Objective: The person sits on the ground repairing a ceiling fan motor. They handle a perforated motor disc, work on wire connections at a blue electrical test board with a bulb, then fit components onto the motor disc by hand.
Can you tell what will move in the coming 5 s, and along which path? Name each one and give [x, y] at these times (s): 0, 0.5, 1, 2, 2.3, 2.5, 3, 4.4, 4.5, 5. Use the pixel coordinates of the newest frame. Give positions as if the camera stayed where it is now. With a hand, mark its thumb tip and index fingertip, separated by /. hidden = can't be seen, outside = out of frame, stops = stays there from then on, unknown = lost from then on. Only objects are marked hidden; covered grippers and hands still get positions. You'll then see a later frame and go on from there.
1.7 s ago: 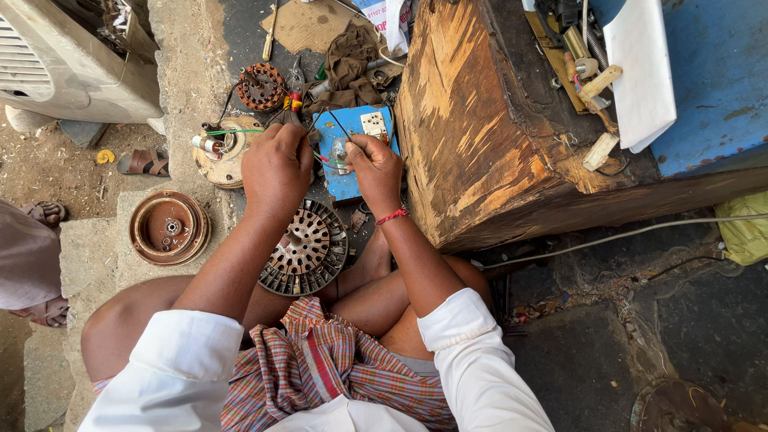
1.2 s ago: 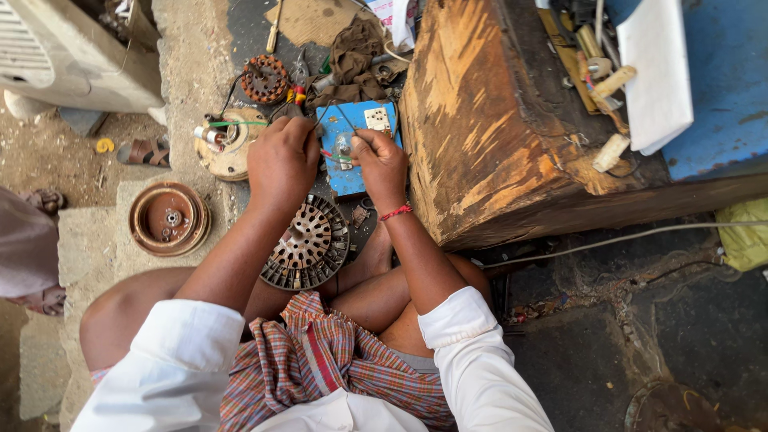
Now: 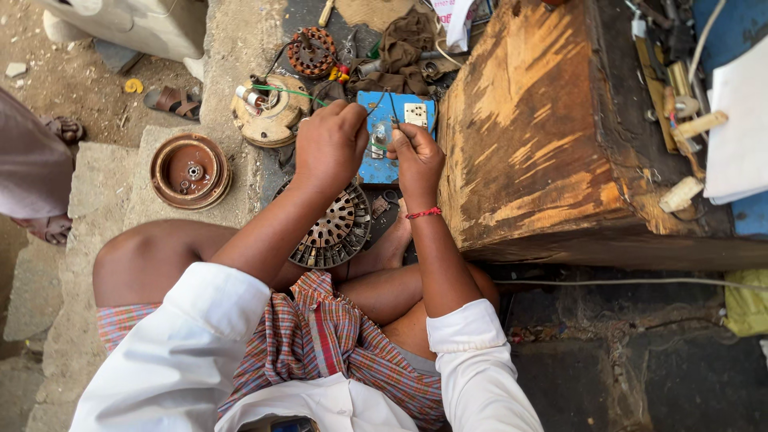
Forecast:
black wire lead: [373, 108] [331, 108] [323, 105] [309, 111] [308, 111] [306, 110] [303, 111] [235, 52] [228, 42] [296, 98]
black wire lead: [394, 110] [374, 133] [350, 126] [340, 132] [339, 132] [339, 133] [340, 129] [327, 149] [326, 148] [334, 144]
left hand: [366, 121]/[360, 120] [346, 128]/[342, 126] [336, 132]/[333, 129] [322, 140]/[320, 137] [317, 140]/[316, 137] [316, 138]/[315, 135] [317, 140]/[313, 138] [221, 62]/[221, 74] [214, 58]/[216, 65] [304, 111]/[301, 110]
right hand: [396, 131]/[393, 129] [377, 142]/[375, 135] [365, 146]/[364, 142] [344, 156]/[341, 149] [342, 157]/[339, 150] [345, 156]/[342, 149] [346, 154]/[343, 149] [353, 151]/[349, 143] stops

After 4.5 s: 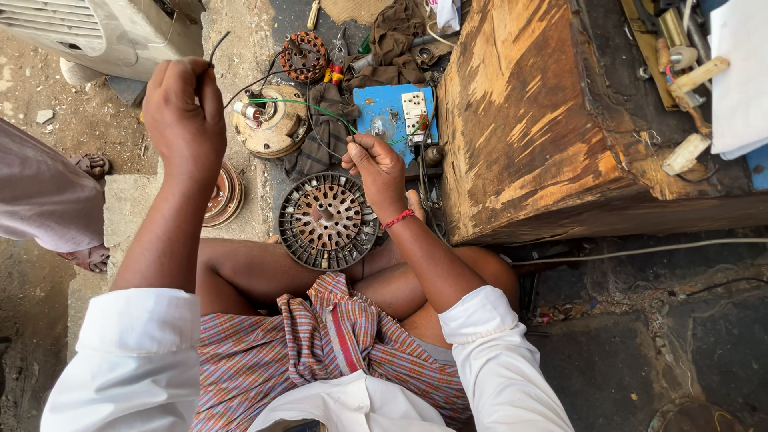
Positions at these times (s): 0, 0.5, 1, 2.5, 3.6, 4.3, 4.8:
black wire lead: [214, 58] [287, 103] [309, 115] [305, 125] [301, 125] stops
black wire lead: [326, 149] [334, 143] [342, 124] [322, 135] stops
left hand: [202, 76]/[205, 82] [297, 115]/[294, 114] [318, 137]/[315, 135] [291, 151]/[290, 153] stops
right hand: [354, 148]/[349, 140] [353, 151]/[348, 143] [352, 150]/[348, 143] [329, 160]/[324, 155] [332, 157]/[326, 152] [329, 160]/[325, 158] [330, 159]/[325, 158]

